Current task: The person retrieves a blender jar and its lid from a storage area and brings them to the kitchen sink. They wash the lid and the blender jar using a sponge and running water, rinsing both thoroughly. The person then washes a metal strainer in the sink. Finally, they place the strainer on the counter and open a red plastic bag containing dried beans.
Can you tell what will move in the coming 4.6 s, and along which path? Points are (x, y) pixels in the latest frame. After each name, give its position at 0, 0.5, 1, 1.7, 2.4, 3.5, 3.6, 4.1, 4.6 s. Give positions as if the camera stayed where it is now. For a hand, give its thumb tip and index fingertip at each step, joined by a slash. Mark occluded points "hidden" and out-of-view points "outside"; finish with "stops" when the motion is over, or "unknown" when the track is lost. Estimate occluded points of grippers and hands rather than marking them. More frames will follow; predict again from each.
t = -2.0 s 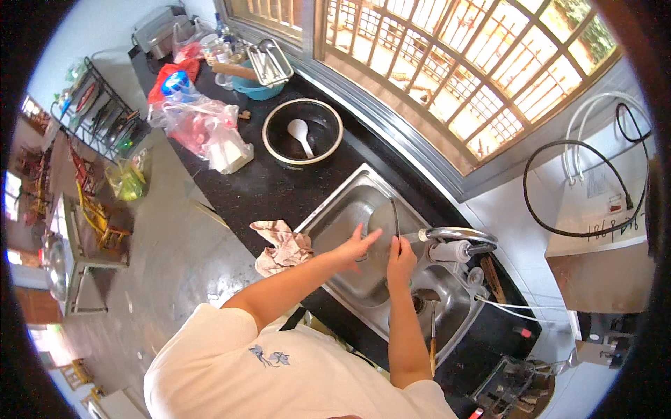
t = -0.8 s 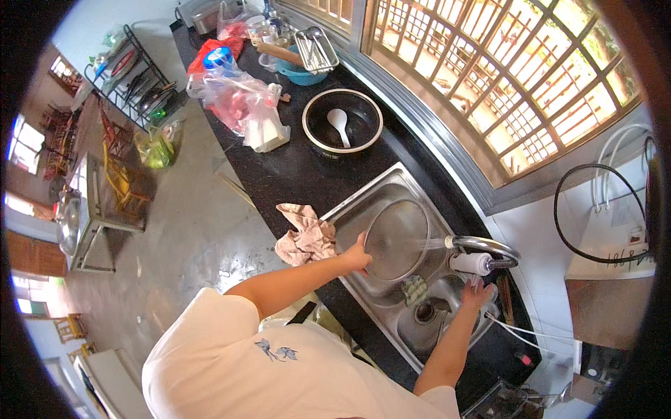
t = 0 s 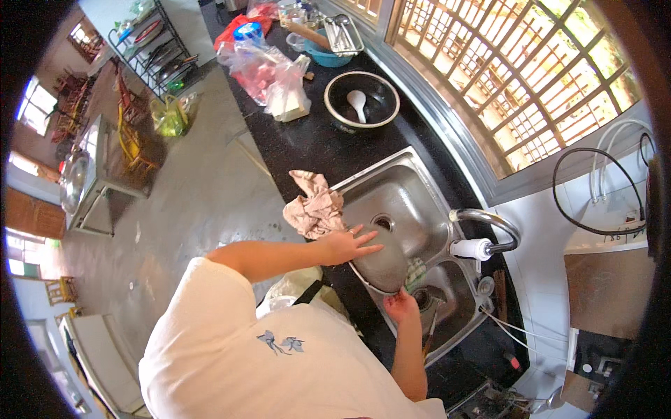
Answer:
round metal mesh strainer: (377, 259) (370, 272) (319, 164) (338, 188) (378, 237) (187, 162) (184, 149) (174, 91) (194, 43)
pink patterned dishcloth: (313, 207) (313, 207) (315, 206) (371, 294) (465, 352) hidden hidden hidden hidden
left hand: (350, 251)/(381, 247) (342, 261)/(371, 258) (281, 191)/(279, 160) (295, 198)/(307, 172) (332, 257)/(342, 230) (175, 191)/(185, 185) (173, 178)/(182, 173) (163, 114)/(166, 114) (183, 57)/(186, 57)
right hand: (403, 285)/(396, 282) (401, 296)/(394, 296) (315, 231)/(332, 214) (350, 304)/(368, 301) (472, 350)/(481, 351) (222, 167)/(230, 157) (216, 151)/(223, 141) (195, 89)/(201, 85) (222, 48)/(227, 46)

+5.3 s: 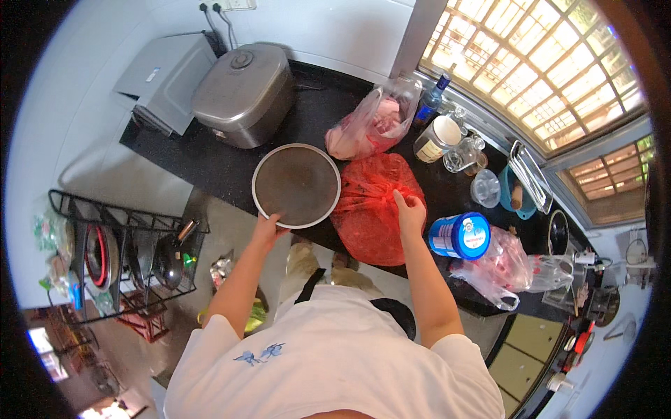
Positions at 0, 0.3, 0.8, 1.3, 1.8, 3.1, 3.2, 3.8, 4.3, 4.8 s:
red plastic bag of beans: (377, 207) (376, 205) (367, 196) (381, 208) stops
left hand: (281, 213)/(274, 204) (281, 201)/(277, 192) (277, 181)/(270, 158) (382, 207)/(394, 203) (386, 185)/(391, 183) (375, 189)/(384, 187) (355, 186)/(359, 183) (373, 187)/(381, 191) (359, 203)/(360, 201) (372, 186)/(383, 191)
right hand: (397, 193)/(404, 199) (407, 206)/(416, 211) (418, 195)/(422, 196) (436, 221)/(436, 219) (381, 218)/(391, 215) (360, 221)/(362, 218) (354, 227)/(361, 223) (389, 243)/(403, 234) (373, 202)/(388, 196) (397, 198)/(392, 201)

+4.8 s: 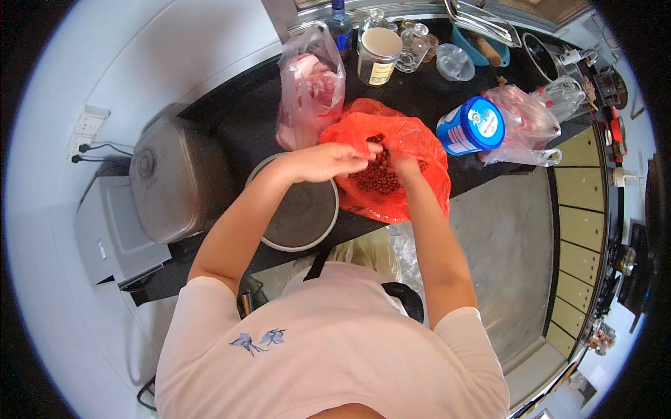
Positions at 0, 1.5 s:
handful of dried red beans: (380, 150) (283, 203)
left hand: (364, 164)/(375, 155) (342, 199)/(350, 192)
right hand: (385, 138)/(383, 143) (385, 161)/(386, 155)

